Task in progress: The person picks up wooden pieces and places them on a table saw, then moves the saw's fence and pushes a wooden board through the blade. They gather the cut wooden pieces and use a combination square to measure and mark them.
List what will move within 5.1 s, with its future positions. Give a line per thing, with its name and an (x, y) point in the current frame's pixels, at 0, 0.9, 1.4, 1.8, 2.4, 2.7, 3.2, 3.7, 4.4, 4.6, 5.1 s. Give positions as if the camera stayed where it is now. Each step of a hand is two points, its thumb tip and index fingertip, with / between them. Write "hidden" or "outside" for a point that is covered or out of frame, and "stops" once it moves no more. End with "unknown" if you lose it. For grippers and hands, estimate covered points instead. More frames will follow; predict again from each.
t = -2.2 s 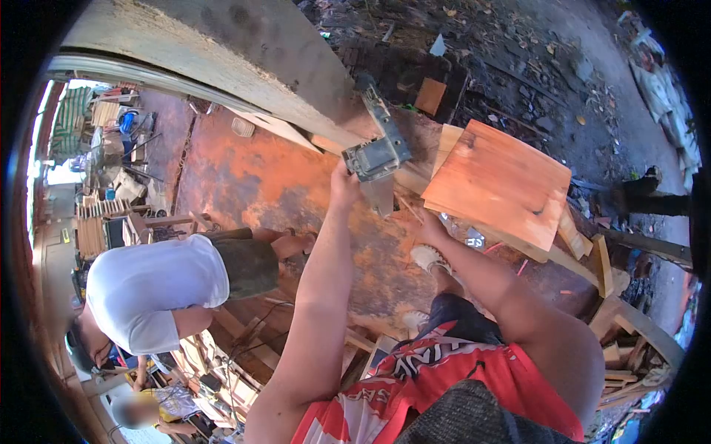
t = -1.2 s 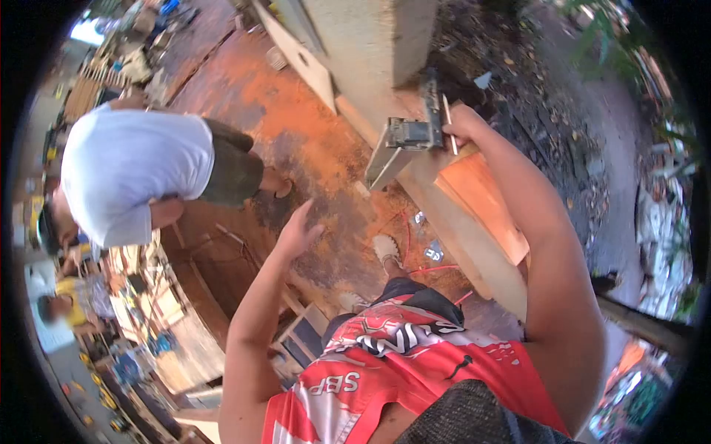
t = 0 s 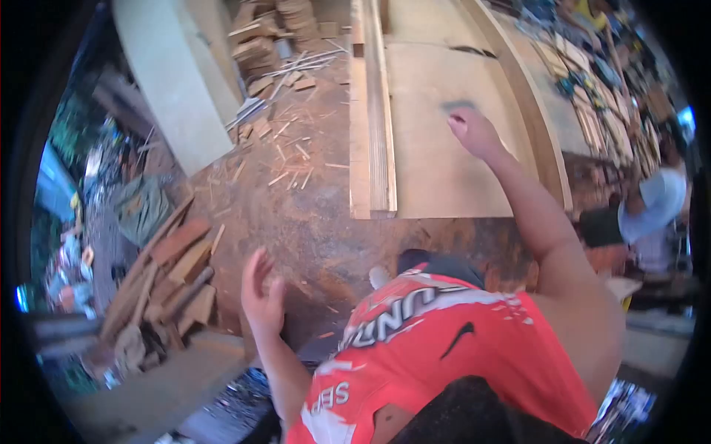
short thin wooden stick: hidden (447, 95) (447, 95) (447, 95) (447, 95) (447, 95) (443, 94) (430, 54) (293, 49) (269, 53) hidden
long wooden strip: hidden hidden hidden (392, 72) (403, 74) (407, 73) (443, 72) (426, 25) (270, 26) (264, 46) (296, 53)
small wooden block: hidden hidden hidden (387, 38) (382, 31) (379, 28) (374, 22) (313, 51) (233, 60) (220, 51) (238, 33)
left hand: (280, 276)/(258, 249) (215, 194)/(214, 190) (243, 109)/(247, 106) (288, 66)/(293, 64) (395, 35)/(398, 33) (391, 47)/(395, 42) (376, 12)/(381, 24) (310, 50)/(311, 53) (229, 59)/(236, 58) (216, 51)/(223, 49) (235, 32)/(241, 30)
right hand: (453, 120)/(457, 113) (391, 75)/(391, 66) (394, 92)/(399, 91) (395, 78)/(399, 86) (413, 79)/(404, 86) (415, 78)/(404, 83) (444, 87)/(454, 84) (417, 42)/(419, 49) (268, 33)/(273, 36) (266, 50)/(272, 50) (296, 57)/(300, 62)

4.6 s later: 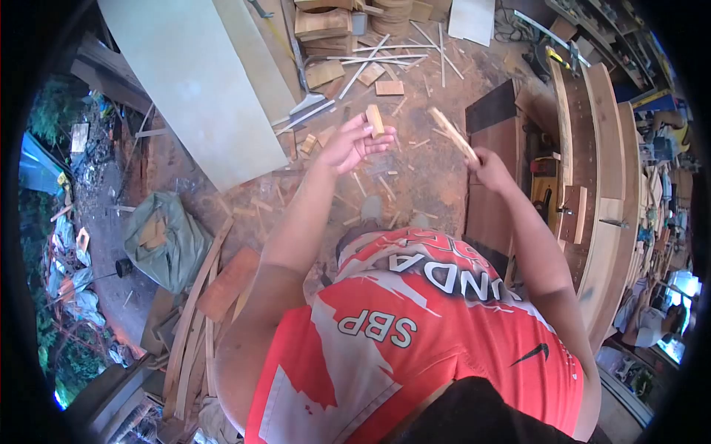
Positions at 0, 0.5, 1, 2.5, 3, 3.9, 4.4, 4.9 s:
long wooden strip: (454, 137) (478, 147) (513, 1) (592, 35) (613, 49) (651, 102) (647, 99) (664, 122)
small wooden block: (375, 120) (401, 69) outside (518, 5) (595, 41) (651, 79) (649, 94) (666, 119)
left hand: (371, 123)/(381, 115) (399, 69)/(404, 59) outside (523, 8)/(519, 3) (596, 40)/(594, 39) (649, 77)/(647, 75) (649, 94)/(648, 96) (667, 118)/(667, 121)
right hand: (466, 158)/(470, 157) (482, 163)/(482, 168) (518, 16)/(511, 17) (581, 26)/(583, 32) (607, 43)/(608, 48) (647, 97)/(646, 99) (647, 97)/(646, 99) (662, 117)/(662, 120)

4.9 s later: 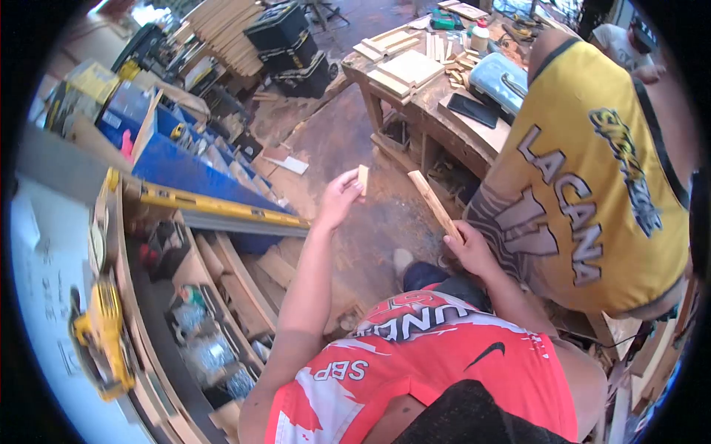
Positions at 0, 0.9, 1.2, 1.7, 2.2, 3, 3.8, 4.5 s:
long wooden strip: (437, 208) (416, 136) (409, 133) (423, 154) (416, 149) (408, 328) (446, 411) outside
small wooden block: (362, 180) (378, 72) (376, 74) (376, 74) (378, 63) (446, 261) (499, 356) hidden
left hand: (359, 181)/(362, 169) (378, 75)/(375, 73) (381, 71)/(374, 71) (383, 70)/(373, 72) (382, 57)/(385, 62) (452, 253)/(471, 254) (503, 371)/(502, 365) outside
right hand: (447, 236)/(448, 225) (404, 148)/(411, 149) (393, 143)/(401, 145) (409, 167)/(418, 167) (398, 158)/(408, 160) (380, 318)/(388, 323) (429, 403)/(429, 406) outside

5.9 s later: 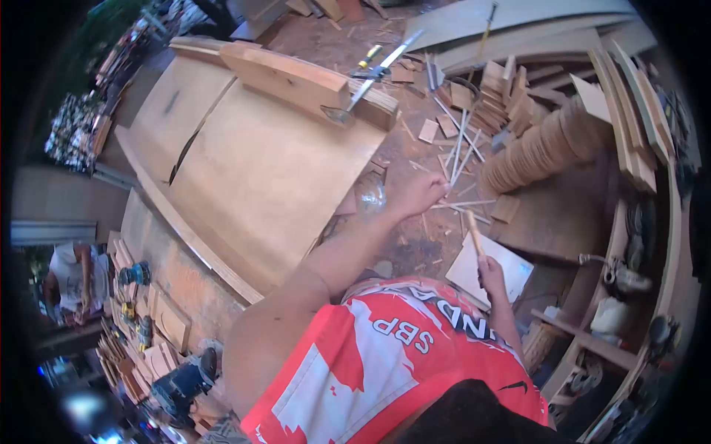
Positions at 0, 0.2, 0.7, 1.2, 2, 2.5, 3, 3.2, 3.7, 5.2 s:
long wooden strip: (477, 238) (496, 184) (442, 24) (377, 31) (327, 0) outside (230, 15) (169, 37) (99, 120) hidden
small wooden block: hidden hidden hidden hidden hidden hidden (134, 46) (123, 68) (96, 135) hidden
left hand: (447, 187)/(444, 190) (395, 98)/(393, 100) (300, 61)/(268, 68) (299, 72)/(274, 78) (236, 43)/(220, 50) (176, 17)/(172, 15) (136, 44)/(132, 47) (121, 67)/(118, 70) (95, 132)/(95, 136) (185, 13)/(183, 14)
right hand: (480, 256)/(477, 262) (498, 203)/(498, 214) (443, 37)/(446, 43) (387, 38)/(393, 40) outside/(344, 0) outside (235, 12)/(238, 13) (177, 30)/(177, 32) (104, 112)/(103, 114) (164, 35)/(158, 40)

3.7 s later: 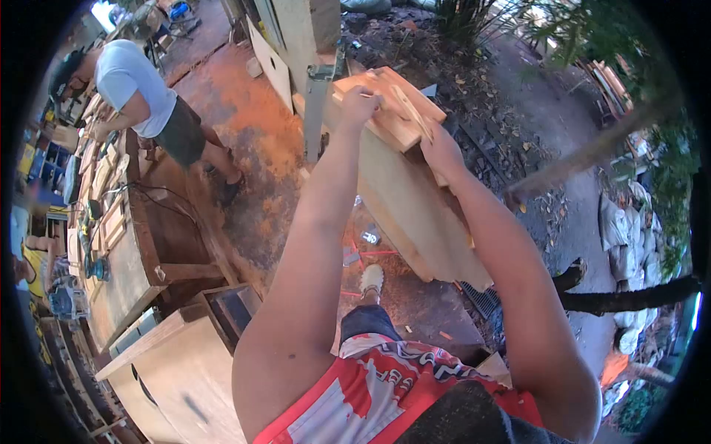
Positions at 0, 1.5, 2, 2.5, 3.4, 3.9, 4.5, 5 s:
plywood crosscut sled with clamped stop block: (167, 405) (167, 405) (167, 405) (167, 405) (185, 423) (196, 434) (195, 432) (201, 432)
left hand: (380, 95)/(373, 92) outside outside outside outside outside outside outside
right hand: (424, 138)/(428, 129) outside outside outside outside outside outside outside

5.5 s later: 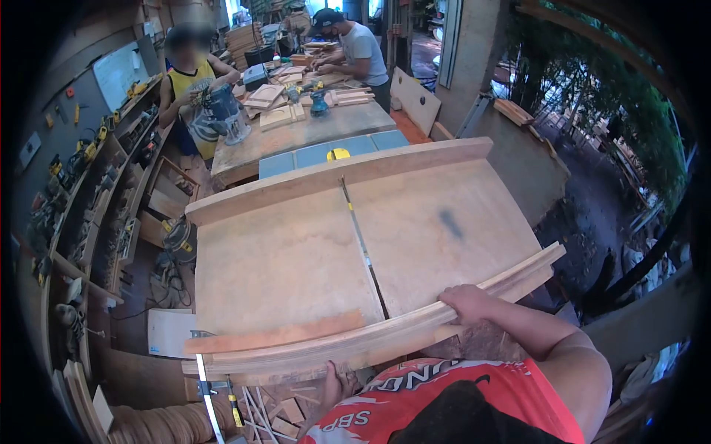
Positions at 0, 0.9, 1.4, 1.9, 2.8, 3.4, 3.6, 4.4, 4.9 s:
plywood crosscut sled with clamped stop block: (364, 253) (370, 285) (375, 279) (373, 276) (392, 261) (463, 267) (494, 268) (545, 215) (540, 199)
left hand: (325, 359)/(346, 361) (347, 398)/(359, 396) (349, 395)/(360, 393) (326, 390)/(336, 387) (315, 349)/(326, 349) (353, 290)/(363, 293) (371, 262)/(380, 266) (473, 151)/(476, 157) (477, 137)/(479, 142)
right hand: (449, 320)/(445, 301) (468, 358)/(456, 348) (385, 200)/(380, 172) (384, 196)/(380, 180) (469, 178)/(465, 159) (598, 279)/(609, 264) (622, 302)/(633, 292) (605, 282)/(617, 286) (570, 254)/(578, 258)

